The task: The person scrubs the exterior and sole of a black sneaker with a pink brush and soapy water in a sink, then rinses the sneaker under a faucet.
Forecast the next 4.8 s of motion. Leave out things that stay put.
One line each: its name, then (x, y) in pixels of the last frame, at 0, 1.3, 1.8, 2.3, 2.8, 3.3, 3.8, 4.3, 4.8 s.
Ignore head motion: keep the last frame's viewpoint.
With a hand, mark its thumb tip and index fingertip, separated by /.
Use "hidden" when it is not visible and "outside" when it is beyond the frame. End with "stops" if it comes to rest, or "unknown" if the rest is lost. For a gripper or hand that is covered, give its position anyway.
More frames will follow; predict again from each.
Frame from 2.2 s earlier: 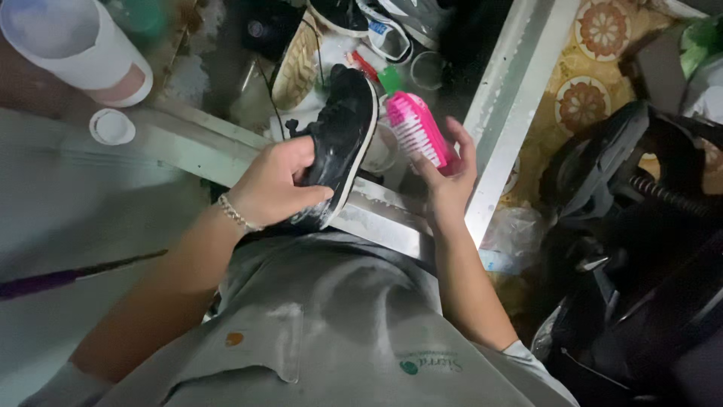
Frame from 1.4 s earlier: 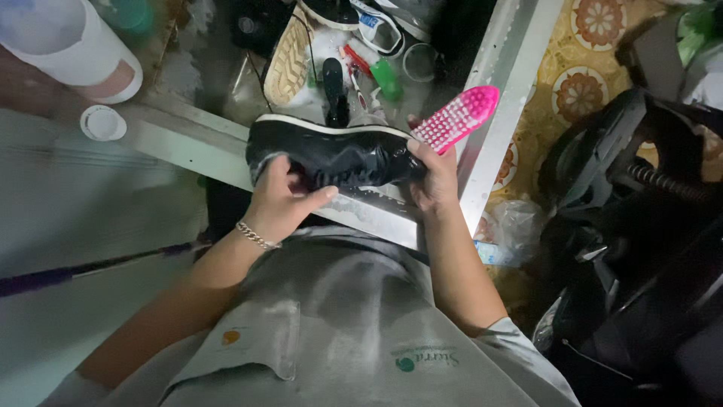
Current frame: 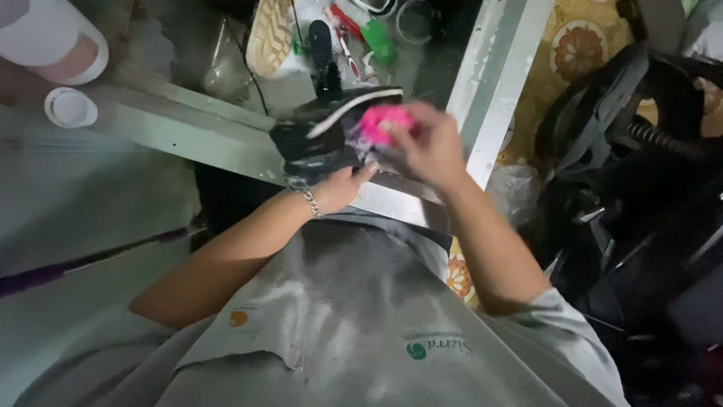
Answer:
black sneaker with white sole edge: (330, 133) (323, 123) (319, 123) (323, 125) (321, 118) (311, 113) (382, 95) (362, 96) (370, 83)
pink scrub brush: (387, 123) (385, 125) (374, 132) (400, 108) (364, 141) (418, 92) (350, 64) outside outside
left hand: (358, 180)/(354, 183) (360, 168)/(330, 188) (364, 171)/(342, 187) (355, 168)/(341, 187) (363, 163)/(339, 187) (353, 139)/(321, 143) (332, 85)/(335, 89) (290, 140)/(300, 99) (301, 123)/(308, 71)
right hand: (380, 122)/(385, 119) (363, 129)/(371, 122) (336, 142)/(345, 142) (384, 114)/(391, 108) (329, 157)/(345, 152) (402, 96)/(417, 89) (344, 164)/(345, 150) (339, 161)/(348, 106) (349, 143)/(370, 72)

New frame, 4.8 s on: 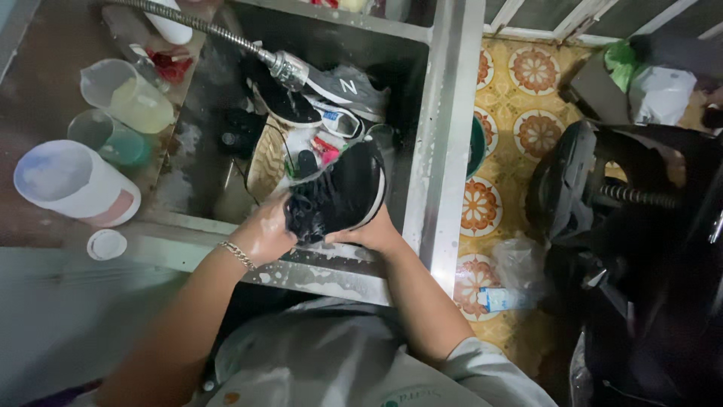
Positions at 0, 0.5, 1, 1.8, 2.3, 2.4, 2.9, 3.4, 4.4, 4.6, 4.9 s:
black sneaker with white sole edge: (339, 192) (333, 174) (356, 153) (388, 122) (376, 101) (366, 105) (334, 120) (305, 137) (341, 94) (342, 96) (334, 96)
left hand: (287, 230)/(291, 190) (299, 216)/(292, 188) (305, 185)/(298, 161) (295, 149)/(279, 139) (167, 22)/(175, 35) (180, 29)/(175, 33) (320, 145)/(313, 173) (311, 176)/(299, 173) (323, 104)/(319, 127) (326, 103)/(317, 124) (316, 99)/(317, 121)
right hand: (327, 241)/(338, 184) (332, 216)/(347, 175) (353, 181)/(359, 164) (378, 141)/(381, 142) (373, 114)/(374, 116) (366, 115)/(366, 114) (321, 127)/(334, 129) (319, 121)/(322, 132) (334, 102)/(340, 97) (332, 103)/(344, 93) (324, 98)/(345, 95)

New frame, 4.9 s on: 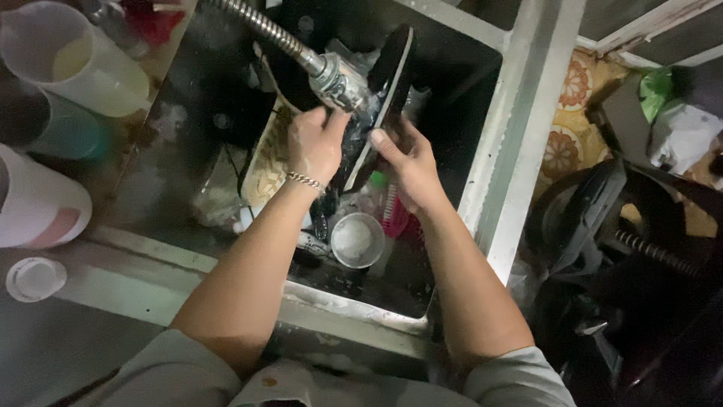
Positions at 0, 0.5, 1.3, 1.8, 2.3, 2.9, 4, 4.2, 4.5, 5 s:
black sneaker with white sole edge: (373, 111) (397, 117) (355, 178) (363, 174) (400, 142) (411, 124) (363, 140) (330, 132) (314, 136) (365, 143)
small pump bottle: hidden hidden hidden hidden hidden (360, 203) (360, 203) (360, 203) (357, 190) (433, 149)
left hand: (347, 109)/(341, 135) (380, 152)/(344, 167) (334, 115)/(337, 110) (348, 116)/(353, 117) (367, 107)/(348, 115) (378, 128)/(386, 117) (365, 139)/(368, 130) (329, 109)/(345, 103) (324, 106)/(333, 96) (356, 151)/(357, 145)
right hand: (365, 121)/(385, 110) (432, 90)/(393, 108) (391, 111)/(342, 132) (424, 97)/(359, 121) (474, 103)/(412, 99) (448, 155)/(442, 99) (422, 132)/(369, 140) (392, 144)/(369, 150) (355, 206)/(368, 189) (417, 154)/(430, 147)

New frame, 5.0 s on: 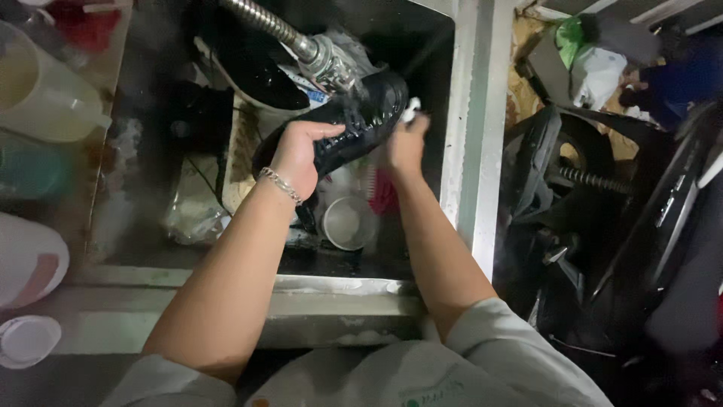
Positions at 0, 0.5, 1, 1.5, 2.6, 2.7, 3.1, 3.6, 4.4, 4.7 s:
black sneaker with white sole edge: (345, 122) (343, 138) (336, 137) (308, 209) (318, 275) (321, 277) (312, 265) (310, 261) (313, 262) (299, 245)
pink scrub brush: (382, 190) (382, 190) (382, 190) hidden (387, 247) (390, 244) (401, 220) (376, 256) (385, 260) (387, 262)
small pump bottle: (407, 119) (407, 149) (409, 115) (308, 142) stops
left hand: (338, 131)/(336, 126) (341, 147)/(341, 144) (335, 147)/(332, 142) (324, 222)/(317, 207) (335, 253)/(334, 239) (342, 249)/(343, 236) (336, 247)/(330, 232) (336, 237)/(334, 229) (335, 240)/(335, 238) (299, 237)/(300, 242)
right hand: (390, 126)/(401, 118) (392, 164)/(415, 126) (409, 122)/(442, 108) (357, 157)/(365, 145) (379, 290)/(400, 231) (376, 278)/(395, 228) (385, 256)/(396, 230) (376, 278)/(378, 245) (390, 283)/(390, 258) (394, 278)/(393, 257)

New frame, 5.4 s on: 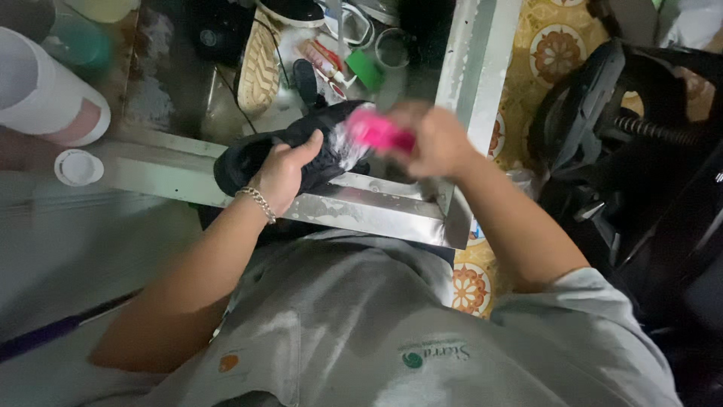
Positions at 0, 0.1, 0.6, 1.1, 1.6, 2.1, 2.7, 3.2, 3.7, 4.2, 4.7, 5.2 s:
pink scrub brush: (381, 132) (381, 121) (379, 119) (359, 152) (357, 153) (380, 134) (380, 152) (406, 126) (396, 141) (374, 152) (362, 160) (397, 126)
left hand: (308, 138)/(311, 154) (320, 148)/(317, 160) (327, 171)/(323, 182) (325, 174)/(324, 185) (329, 168)/(324, 176) (326, 165)/(314, 176) (327, 161)/(317, 174) (321, 154)/(310, 164) (323, 161)/(309, 170) (322, 156)/(312, 164) (320, 164)/(313, 172) (324, 164)/(316, 173)
right hand: (373, 164)/(377, 137) (375, 151)/(382, 129) (370, 152)/(376, 129) (364, 173)/(367, 141) (367, 174)/(373, 152) (378, 159)/(383, 137) (380, 165)/(387, 149) (393, 157)/(404, 141) (388, 170)/(391, 150) (378, 170)/(379, 145) (370, 174)/(372, 157) (385, 156)/(393, 131)

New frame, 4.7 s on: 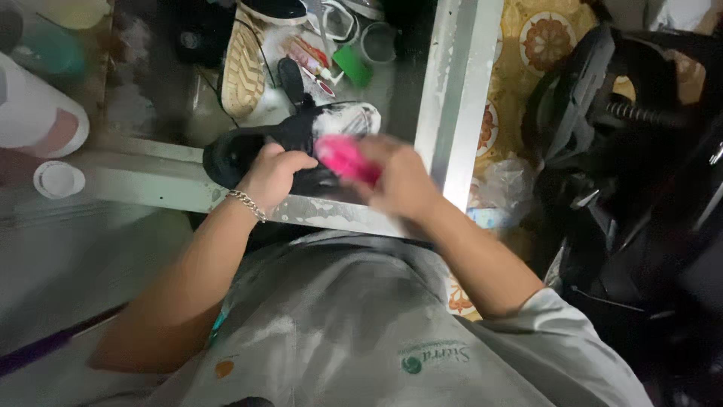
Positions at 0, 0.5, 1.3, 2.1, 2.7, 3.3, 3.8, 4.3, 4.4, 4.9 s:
black sneaker with white sole edge: (294, 140) (290, 145) (289, 145) (292, 146) (321, 144) (320, 142) (315, 141) (316, 141) (316, 139) (312, 134)
pink scrub brush: (347, 161) (381, 124) (374, 112) (348, 146) (367, 148) (363, 159) (353, 164) (391, 129) (359, 157) (407, 118)
left hand: (307, 166)/(301, 175) (311, 166)/(303, 176) (307, 165)/(293, 173) (316, 179)/(318, 183) (356, 177)/(353, 171) (354, 179)/(347, 180) (380, 161)/(358, 156) (371, 166)/(347, 163) (358, 166)/(343, 162) (351, 172)/(342, 168)
right hand: (356, 174)/(357, 157) (371, 155)/(377, 130) (375, 142)/(399, 146) (349, 170)/(353, 138) (362, 174)/(366, 150) (359, 185)/(362, 157) (356, 187)/(360, 164) (374, 164)/(381, 146) (361, 178)/(369, 157) (387, 143)/(402, 132)

